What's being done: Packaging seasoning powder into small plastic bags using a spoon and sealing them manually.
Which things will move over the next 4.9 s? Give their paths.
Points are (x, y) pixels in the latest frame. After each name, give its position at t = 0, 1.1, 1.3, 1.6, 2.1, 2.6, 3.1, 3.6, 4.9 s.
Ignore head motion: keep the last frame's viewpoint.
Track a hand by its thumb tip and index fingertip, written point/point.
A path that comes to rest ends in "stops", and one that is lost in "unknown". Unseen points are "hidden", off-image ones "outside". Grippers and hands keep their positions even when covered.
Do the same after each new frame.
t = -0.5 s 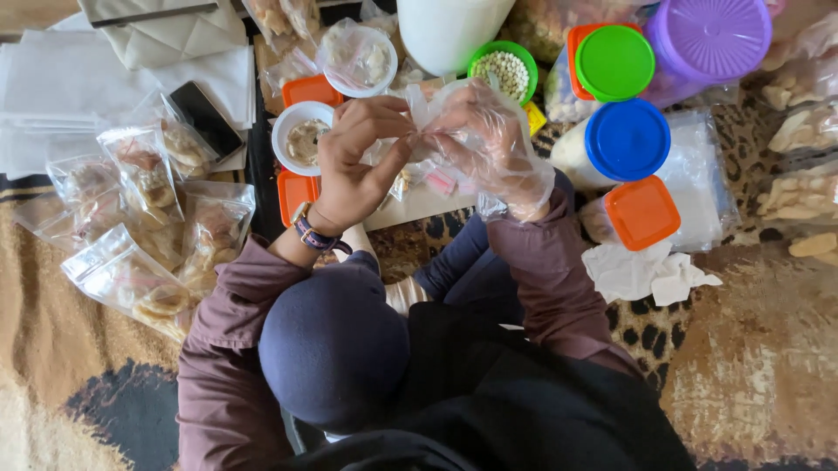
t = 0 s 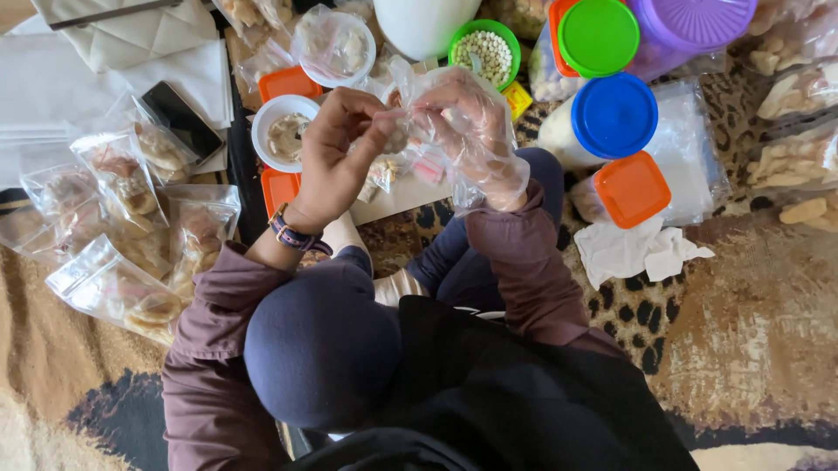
small clear bag of white pellets: (397, 130) (404, 192) (389, 160) (367, 145) (361, 141) (368, 146) (409, 195) (395, 197) (395, 197)
round green lid: (598, 37) (599, 34) (589, 25) (493, 38) (489, 52) (492, 60) stops
left hand: (396, 133)/(383, 119) (402, 212)/(404, 203) (388, 191)/(383, 183) (371, 177)/(374, 165) (367, 173)/(367, 159) (380, 176)/(380, 165) (409, 221)/(409, 219) (360, 188)/(356, 178) (259, 175)/(238, 137)
right hand: (419, 111)/(418, 113) (593, 74)/(595, 66) (589, 53)/(593, 50) (503, 50)/(503, 68) (484, 86)/(472, 71) (437, 113)/(436, 82) (418, 191)/(422, 190) (418, 168)/(424, 159) (436, 153)/(433, 146)

